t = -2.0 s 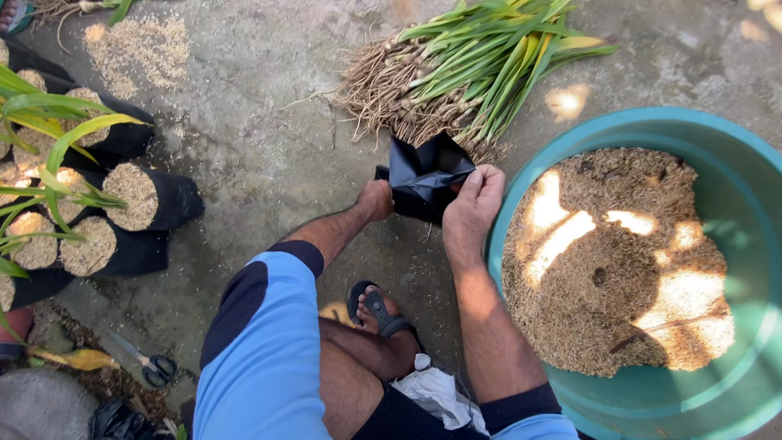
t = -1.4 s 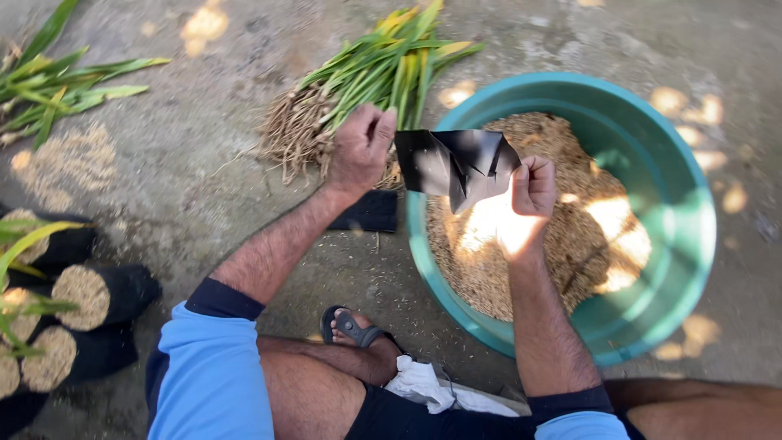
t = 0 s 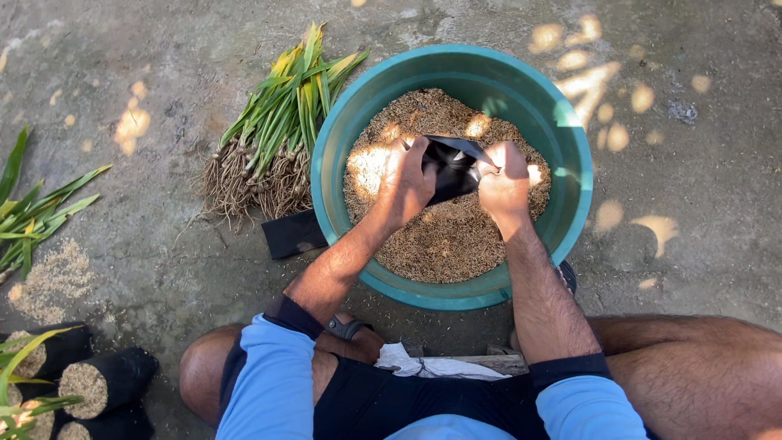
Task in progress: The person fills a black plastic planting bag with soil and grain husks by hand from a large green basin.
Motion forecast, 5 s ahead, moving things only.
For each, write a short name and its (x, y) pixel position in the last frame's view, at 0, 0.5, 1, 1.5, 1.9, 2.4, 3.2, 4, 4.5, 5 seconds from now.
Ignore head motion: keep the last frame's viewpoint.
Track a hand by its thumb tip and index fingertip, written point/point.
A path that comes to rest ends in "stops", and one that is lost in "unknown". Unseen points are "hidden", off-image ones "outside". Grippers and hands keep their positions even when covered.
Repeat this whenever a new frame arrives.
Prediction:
black plastic planting bag: (450, 169) (446, 173) (439, 174) (436, 183) (436, 183) (453, 187) (429, 186) (368, 128) (366, 148) (379, 149)
left hand: (441, 166)/(428, 150) (419, 176)/(428, 139) (430, 184)/(414, 161) (412, 197)/(411, 171) (414, 186)/(414, 180) (443, 200)/(443, 181) (405, 198)/(409, 182) (344, 154)/(354, 142) (343, 168)/(340, 149) (353, 166)/(353, 143)
right hand: (488, 159)/(489, 154) (463, 171)/(470, 169) (440, 187)/(454, 177) (460, 183)/(461, 179) (435, 190)/(457, 167) (465, 189)/(467, 179) (446, 194)/(452, 177) (382, 231)/(384, 224) (438, 211)/(432, 199) (389, 229)/(397, 221)

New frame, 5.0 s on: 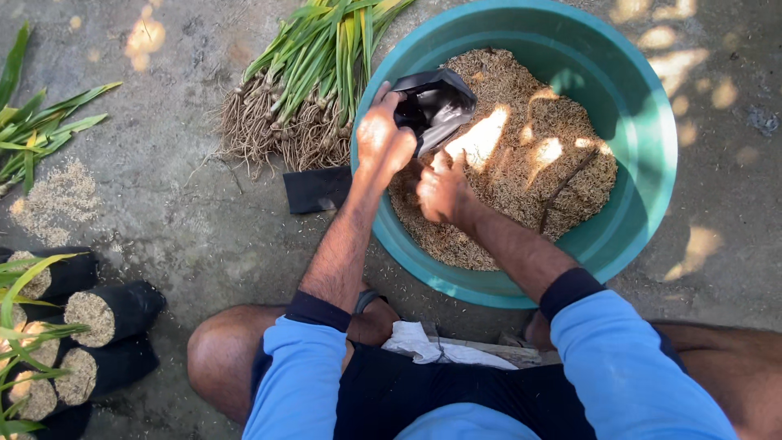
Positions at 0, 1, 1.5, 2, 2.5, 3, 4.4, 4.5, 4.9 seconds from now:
black plastic planting bag: (433, 110) (429, 117) (437, 122) (434, 121) (442, 124) stops
left hand: (401, 126)/(404, 98) (404, 134)/(403, 106) (411, 135)/(410, 104) (409, 135)/(409, 107) (418, 138)/(416, 111) stops
right hand: (425, 200)/(432, 192) (426, 220)/(428, 215) (447, 219)/(455, 212) (466, 201)/(459, 176) (515, 175)/(523, 145) (536, 155)/(541, 135) (532, 160)/(522, 130) (527, 163)/(521, 135) (482, 175)/(501, 157)

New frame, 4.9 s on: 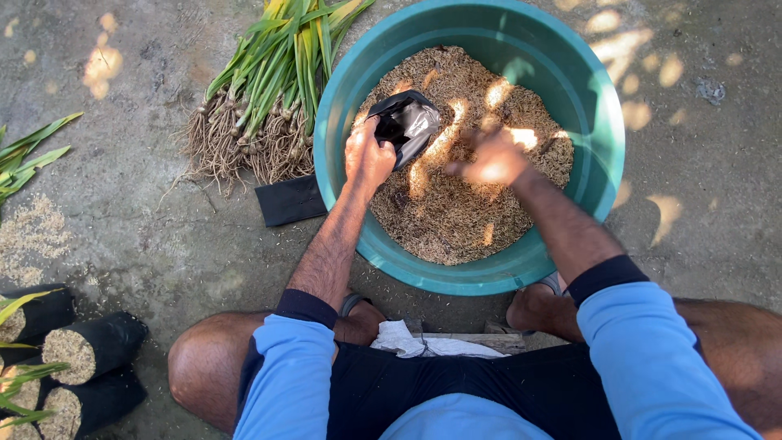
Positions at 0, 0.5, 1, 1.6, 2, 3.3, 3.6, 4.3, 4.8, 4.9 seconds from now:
black plastic planting bag: (406, 126) (426, 135) (436, 157) (440, 155) (437, 153) (396, 108) (422, 127) (440, 156) stops
left hand: (383, 143)/(380, 117) (415, 152)/(413, 125) (430, 173)/(429, 139) (429, 175)/(431, 141) (426, 180)/(422, 139) (375, 125)/(361, 89) (401, 135)/(398, 102) (424, 172)/(421, 133) (433, 181)/(423, 134) (437, 182)/(425, 134)
right hand: (446, 174)/(464, 156) (468, 203)/(459, 194) (451, 136)/(467, 105) (440, 131)/(458, 133) (441, 161)/(439, 136) (437, 157)/(458, 133) (411, 241)/(419, 206) (462, 238)/(431, 218) (497, 165)/(503, 136) (488, 153)/(512, 120)

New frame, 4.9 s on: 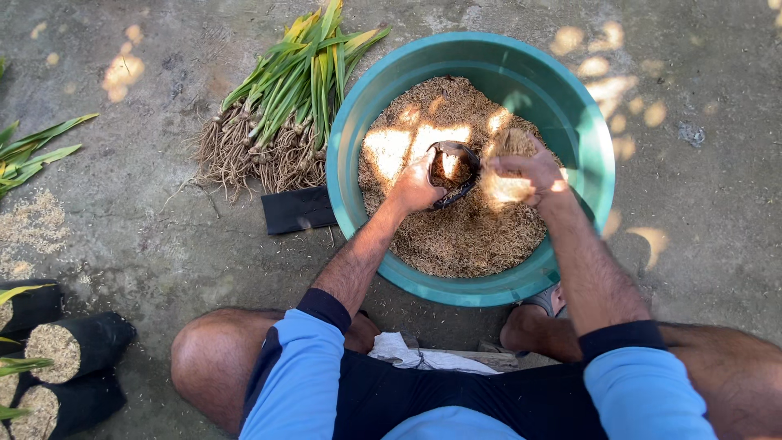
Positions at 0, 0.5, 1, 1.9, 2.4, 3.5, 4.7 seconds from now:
left hand: (447, 193)/(437, 148) (444, 185)/(442, 162) (439, 183)/(436, 147) (434, 179)/(438, 152) (425, 182)/(434, 167) (423, 166)/(406, 172) (434, 180)/(422, 167)
right hand: (498, 167)/(519, 140) (454, 150)/(492, 130) (470, 138)/(471, 128) (480, 182)/(486, 164) (491, 175)/(478, 166) (461, 191)/(444, 183) (477, 207)/(470, 206)

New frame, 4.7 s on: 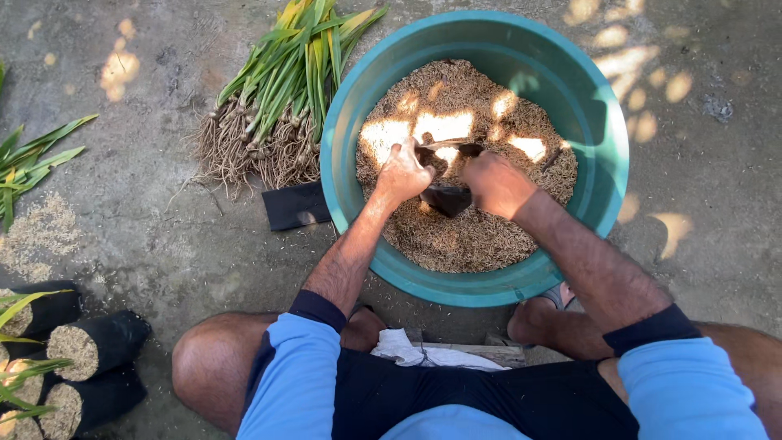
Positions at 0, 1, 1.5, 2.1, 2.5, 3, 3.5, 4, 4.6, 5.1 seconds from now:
black plastic planting bag: (447, 176) (452, 171) (461, 174) (453, 178) (468, 173) (464, 172) (465, 166) (469, 163) (459, 158) (466, 165)
left hand: (435, 170)/(423, 157) (425, 161)/(423, 163) (439, 154)/(442, 153) (432, 153)/(433, 160) (449, 148)/(449, 144) (446, 145)/(444, 149) (435, 144)/(430, 155) (448, 141)/(450, 144) (433, 135)/(435, 147) (453, 141)/(447, 129)
right hand: (480, 198)/(473, 196) (482, 193)/(478, 192) (457, 196)/(447, 200) (468, 212)/(468, 202) (467, 204)/(460, 204) (450, 192)/(452, 194) (489, 185)/(489, 189) (454, 183)/(454, 188) (470, 201)/(467, 197) (458, 184)/(460, 179)

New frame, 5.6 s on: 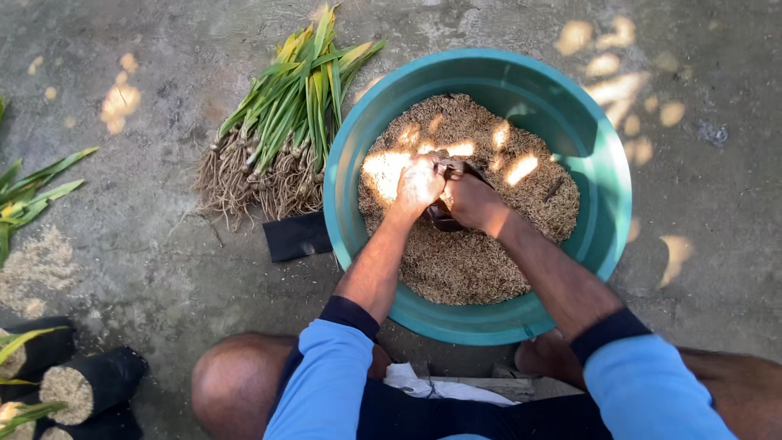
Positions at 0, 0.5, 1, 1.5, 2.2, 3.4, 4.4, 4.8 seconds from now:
black plastic planting bag: (455, 192) (458, 181) (467, 176) (462, 181) (461, 183) (456, 185) (461, 188) (454, 185)
left hand: (443, 165)/(442, 171) (430, 175)/(423, 159) (445, 160)/(448, 161) (427, 159)/(431, 167) (441, 157)/(442, 164) (447, 158)/(442, 149) (468, 200)/(472, 204) (444, 168)/(426, 146)
right hand: (456, 204)/(458, 209) (485, 209)/(480, 213) (448, 201)/(451, 202) (463, 220)/(466, 203) (444, 206)/(442, 190) (447, 198)/(444, 191) (505, 178)/(499, 175) (480, 177)/(471, 177)

